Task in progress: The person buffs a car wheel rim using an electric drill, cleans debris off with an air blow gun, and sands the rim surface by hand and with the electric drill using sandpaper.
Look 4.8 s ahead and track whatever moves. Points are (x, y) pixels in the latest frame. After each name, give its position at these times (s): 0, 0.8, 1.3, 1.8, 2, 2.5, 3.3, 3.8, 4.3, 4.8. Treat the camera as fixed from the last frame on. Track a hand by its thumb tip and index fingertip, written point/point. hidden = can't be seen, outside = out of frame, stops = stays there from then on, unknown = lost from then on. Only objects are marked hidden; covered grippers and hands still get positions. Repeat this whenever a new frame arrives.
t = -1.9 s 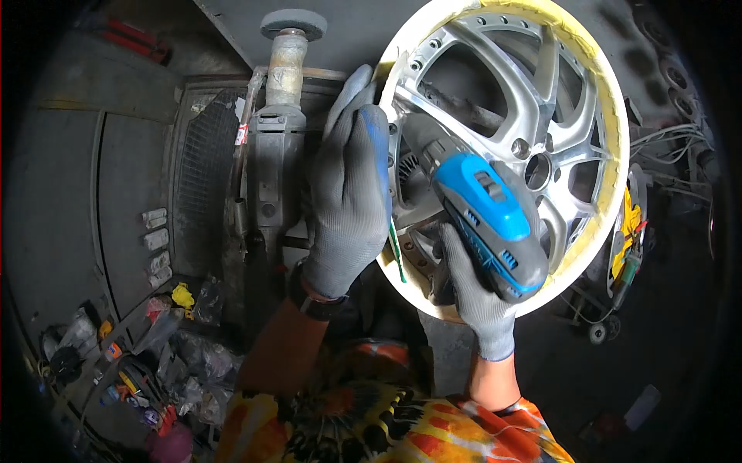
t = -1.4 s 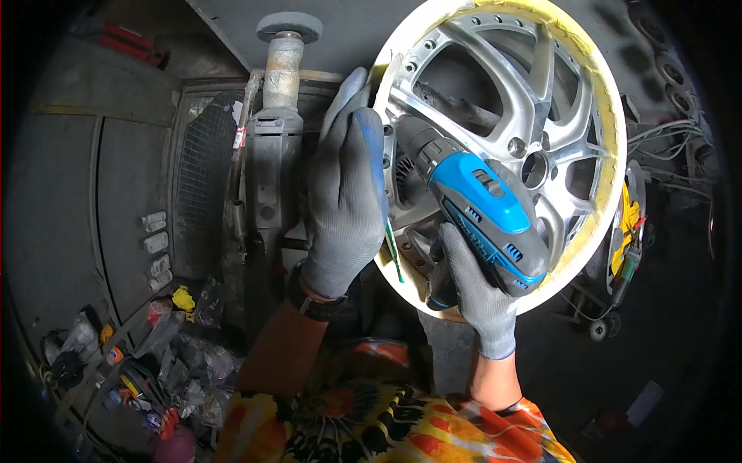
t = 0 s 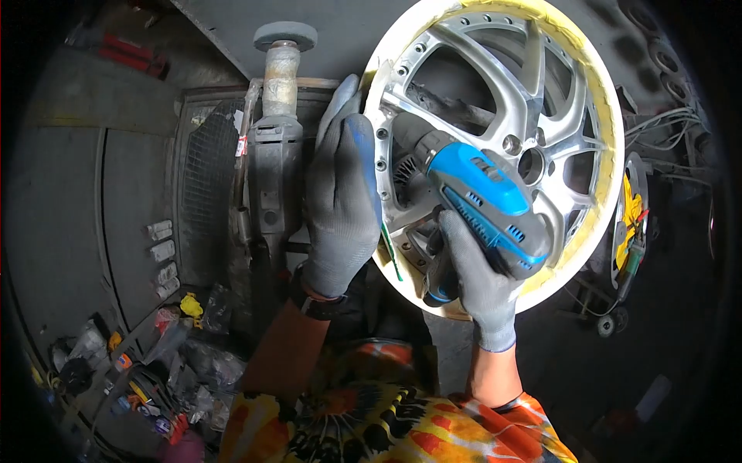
blue and grey cordless drill: (479, 200) (476, 204) (585, 312) (619, 297) (623, 269) (620, 245) (619, 265) stops
green-backed white sandpaper sheet: (374, 164) (375, 167) (396, 165) (388, 176) stops
metal air blow gun: (242, 226) (242, 226) (242, 226) (242, 226) (242, 226) (242, 226) (238, 258) outside (587, 347) (497, 251)
left hand: (368, 153)/(356, 116) (374, 157)/(361, 112) (379, 132)/(366, 94) (389, 169)/(354, 134) (337, 195)/(323, 151) (249, 271)/(230, 265) (246, 271)/(237, 264) outside (356, 358)/(339, 324) (389, 179)/(359, 158)
right hand: (444, 231)/(460, 198) (445, 241)/(458, 204) (558, 343)/(618, 295) (615, 309)/(637, 293) (620, 276)/(635, 263) (612, 254)/(629, 236) (605, 309)/(619, 296) outside (559, 395)/(561, 347) (497, 293)/(494, 260)

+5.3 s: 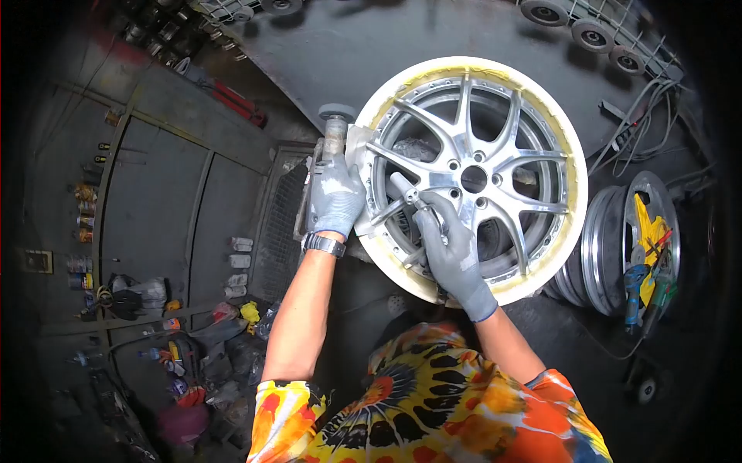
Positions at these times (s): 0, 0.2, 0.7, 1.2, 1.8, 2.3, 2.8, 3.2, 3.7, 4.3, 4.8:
green-backed white sandpaper sheet: (361, 179) (360, 180) (359, 184) (360, 183) (356, 185) (351, 191) (305, 210) (271, 249) (248, 269) (270, 244) (201, 271)
metal air blow gun: (414, 199) (417, 206) (412, 209) (409, 209) (433, 214) (434, 216) (463, 201) (465, 238) (282, 270) (413, 272) (251, 259)
left hand: (354, 164)/(340, 158) (355, 166)/(341, 164) (355, 168)/(340, 166) (358, 176)/(337, 163) (358, 182)/(337, 170) (355, 188)/(337, 175) (303, 201)/(295, 197) (261, 257)/(260, 244) (234, 274)/(237, 259) (240, 235)/(252, 228) (180, 277)/(185, 268)
right hand: (422, 216)/(420, 201) (429, 220)/(426, 203) (423, 227)/(421, 207) (419, 230)/(419, 209) (441, 238)/(442, 212) (443, 239)/(440, 217) (480, 225)/(472, 207) (470, 248)/(461, 219) (312, 318)/(300, 265) (402, 309)/(424, 277) (256, 274)/(265, 264)

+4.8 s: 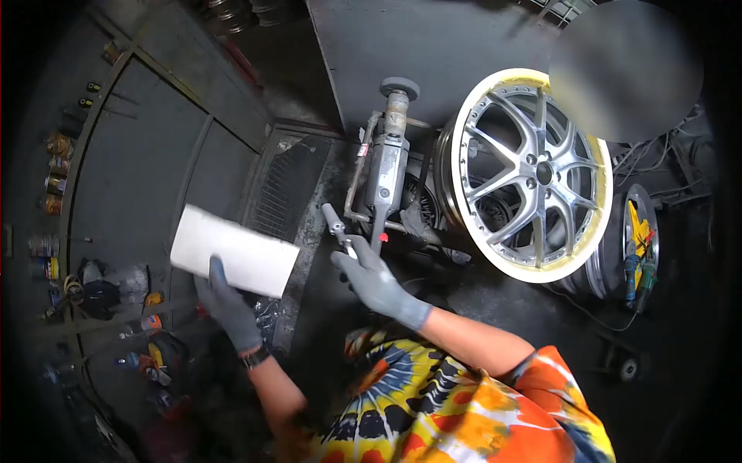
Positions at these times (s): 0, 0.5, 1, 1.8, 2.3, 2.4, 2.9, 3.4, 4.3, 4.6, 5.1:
green-backed white sandpaper sheet: (234, 251) (246, 300) (264, 250) (273, 247) (479, 210) (548, 221) (558, 161) stops
metal air blow gun: (340, 231) (353, 185) (356, 185) (360, 202) (366, 198) stops
left hand: (214, 258)/(215, 247) (229, 301)/(225, 292) (239, 260)/(240, 247) (253, 252)/(253, 240) (449, 205)/(446, 189) (446, 183)/(443, 181) (465, 158)/(447, 156) (461, 147)/(447, 146) stops
right hand: (340, 252)/(344, 241) (341, 199)/(354, 196) (345, 203)/(359, 204) (347, 227)/(362, 210) (500, 246)/(503, 220) (551, 240)/(550, 226) (581, 170)/(586, 161) (470, 227)/(477, 216) (479, 214)/(476, 207) stops

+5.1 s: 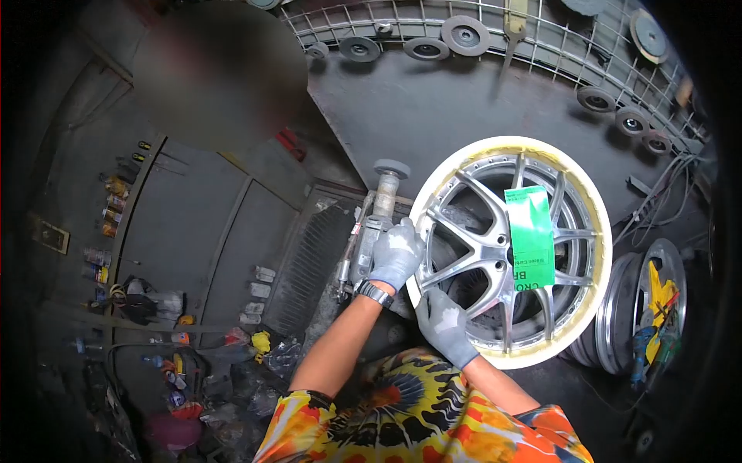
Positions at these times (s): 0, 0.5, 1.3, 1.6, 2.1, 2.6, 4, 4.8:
left hand: (417, 232)/(407, 229) (417, 233)/(405, 232) (421, 232)/(409, 233) (423, 235)/(411, 235) (423, 236)/(411, 234) (420, 235)/(406, 234) (423, 251)/(404, 242) (422, 243)/(405, 234)
right hand: (424, 295)/(428, 295) (425, 304)/(429, 302) (424, 300)/(428, 294) (423, 305)/(426, 298) (422, 298)/(426, 287) (425, 298)/(427, 293) (433, 330)/(440, 318) (420, 322)/(429, 292)

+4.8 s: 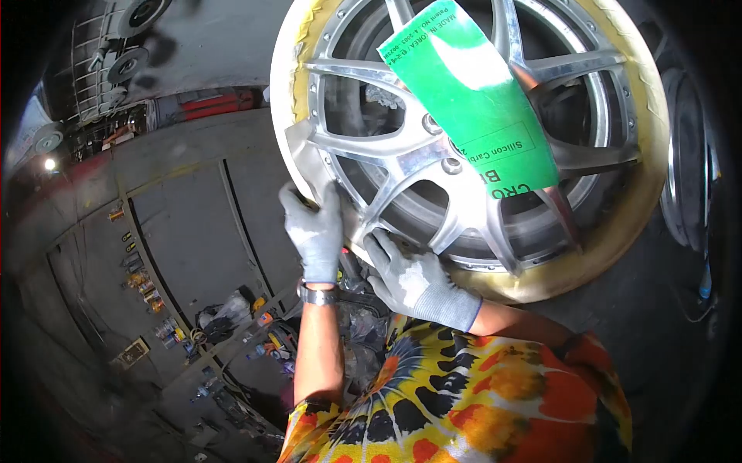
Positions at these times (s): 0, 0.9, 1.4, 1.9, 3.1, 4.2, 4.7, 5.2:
green-backed white sandpaper sheet: (473, 98) (473, 102) (400, 231) (306, 292) (360, 280) (409, 312) (413, 283) (381, 302)
left hand: (331, 181)/(307, 182) (300, 205)/(295, 187) (287, 313)/(281, 296) (308, 313)/(293, 293) (354, 314)/(318, 305) (344, 326)/(378, 310) (374, 344)/(375, 323) (350, 329)/(362, 308)
right hand: (376, 277)/(374, 234) (491, 127)/(538, 81) (421, 301)/(422, 260) (318, 360)/(302, 355) (417, 309)/(408, 283) (447, 322)/(409, 317) (423, 323)/(409, 302) (404, 324)/(405, 311)

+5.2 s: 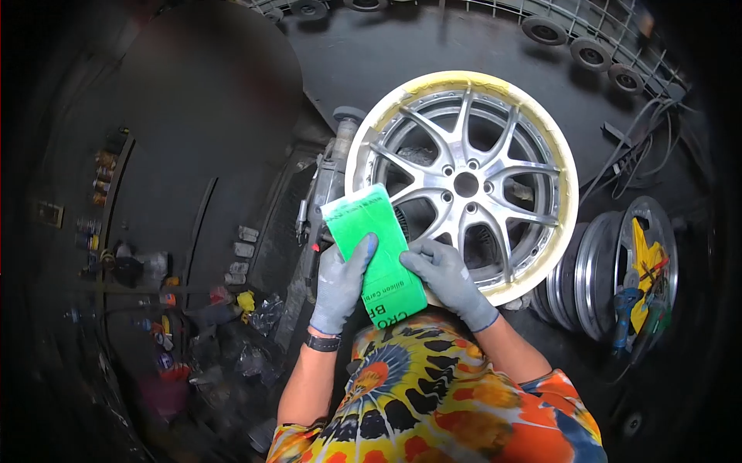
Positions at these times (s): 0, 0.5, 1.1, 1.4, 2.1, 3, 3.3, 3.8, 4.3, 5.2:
green-backed white sandpaper sheet: (376, 255) (332, 205) (356, 182) (357, 179) (362, 170) (356, 168) (353, 169) (355, 175) (359, 181) (355, 186)
left hand: (371, 238)/(379, 235) (319, 193)/(328, 191) (358, 163)/(359, 151) (355, 163)/(356, 151) (363, 160)/(356, 150) (361, 174)/(356, 163) (360, 172)/(355, 162) (360, 156)/(352, 153) (367, 144)/(360, 134) (352, 146)/(357, 148)
right hand: (404, 256)/(401, 256) (381, 244)/(388, 251) (335, 240)/(359, 211) (346, 238)/(360, 214) (345, 220)/(356, 218) (361, 170)/(367, 160) (359, 171)/(364, 165) (361, 188)/(369, 164) (349, 230)/(363, 207) (533, 276)/(527, 279)

